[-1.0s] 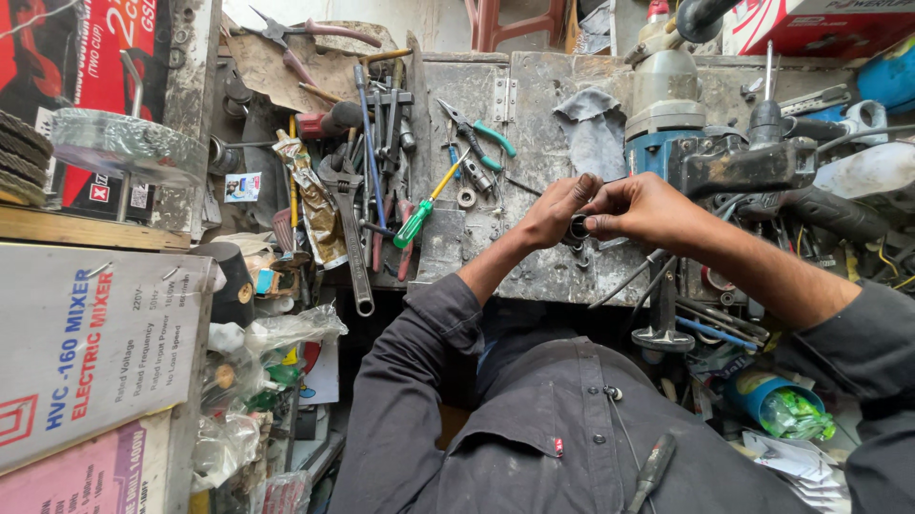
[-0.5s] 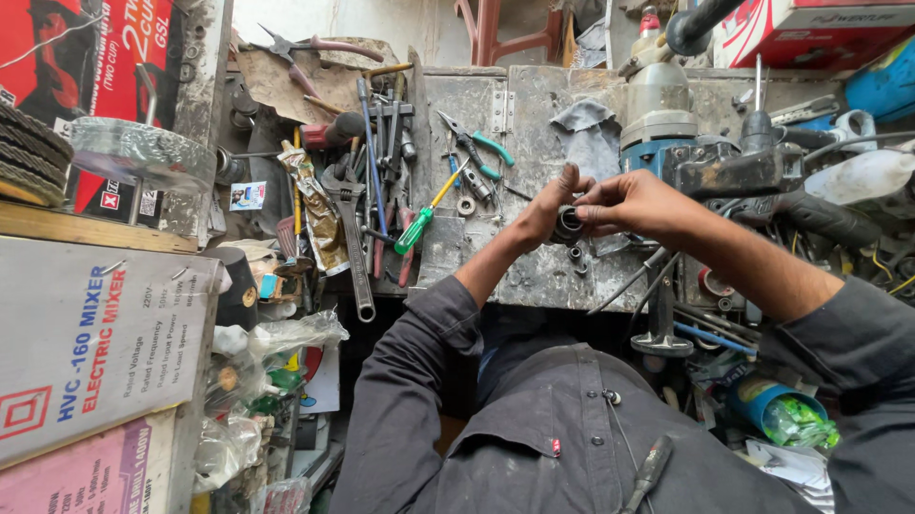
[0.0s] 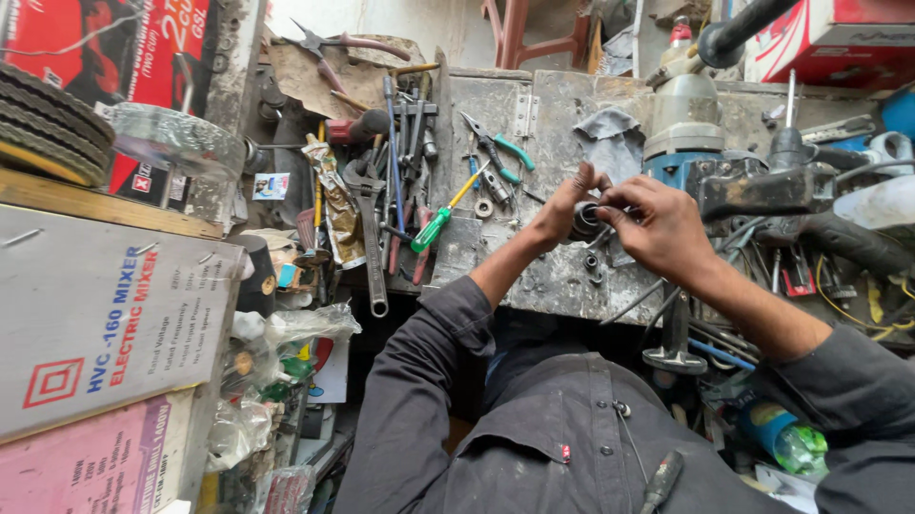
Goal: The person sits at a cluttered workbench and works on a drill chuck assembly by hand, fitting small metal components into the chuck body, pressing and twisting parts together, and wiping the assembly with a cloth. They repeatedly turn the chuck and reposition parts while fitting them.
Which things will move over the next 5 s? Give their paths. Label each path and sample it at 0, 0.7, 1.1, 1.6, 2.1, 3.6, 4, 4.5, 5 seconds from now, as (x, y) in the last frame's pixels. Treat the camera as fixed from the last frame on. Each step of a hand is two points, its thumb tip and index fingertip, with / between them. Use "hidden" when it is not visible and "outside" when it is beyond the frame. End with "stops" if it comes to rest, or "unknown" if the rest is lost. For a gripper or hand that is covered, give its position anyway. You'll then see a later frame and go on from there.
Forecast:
left hand: (582, 163)/(606, 201) (582, 173)/(600, 201) (575, 169)/(602, 202) (604, 189)/(606, 206) (590, 176)/(601, 204) (597, 173)/(611, 210) (606, 183)/(604, 216) (603, 189)/(598, 219) (614, 196)/(603, 215)
right hand: (602, 214)/(605, 204) (596, 216)/(607, 208) (597, 213)/(606, 202) (606, 225)/(621, 217) (603, 218)/(608, 207) (605, 231)/(610, 200) (603, 234)/(604, 207) (602, 236)/(603, 212) (602, 228)/(607, 202)

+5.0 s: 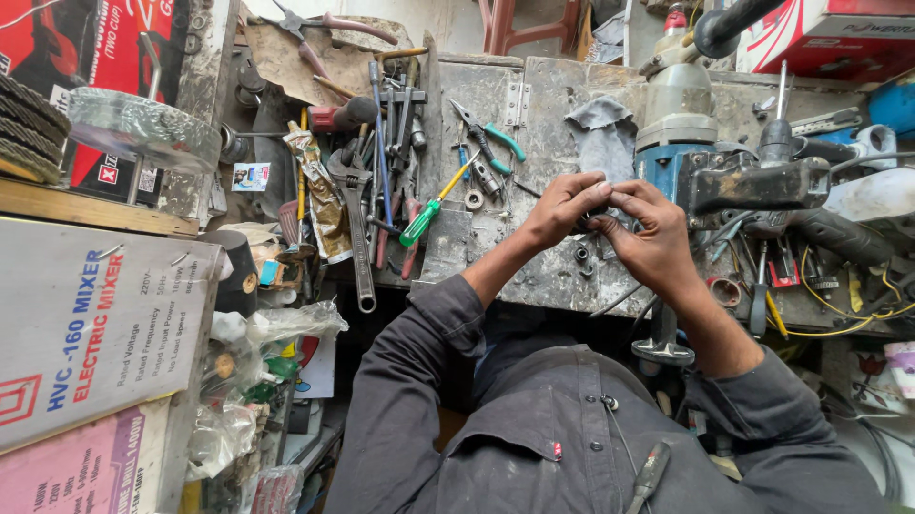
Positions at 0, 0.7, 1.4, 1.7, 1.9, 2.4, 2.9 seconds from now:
black metal drill chuck assembly: (592, 217) (592, 217) (594, 223) (585, 224) (584, 225) (600, 216) (610, 209)
left hand: (605, 189)/(594, 208) (593, 207)/(593, 207) (596, 210)/(607, 179) (588, 212)/(605, 180) (588, 207)/(605, 180) (601, 232)/(616, 180) (622, 237)/(630, 170)
right hand: (594, 222)/(599, 195) (597, 224)/(598, 193) (602, 227)/(598, 194) (595, 230)/(599, 199) (592, 232)/(601, 201) (608, 224)/(615, 196) (615, 219)/(636, 190)

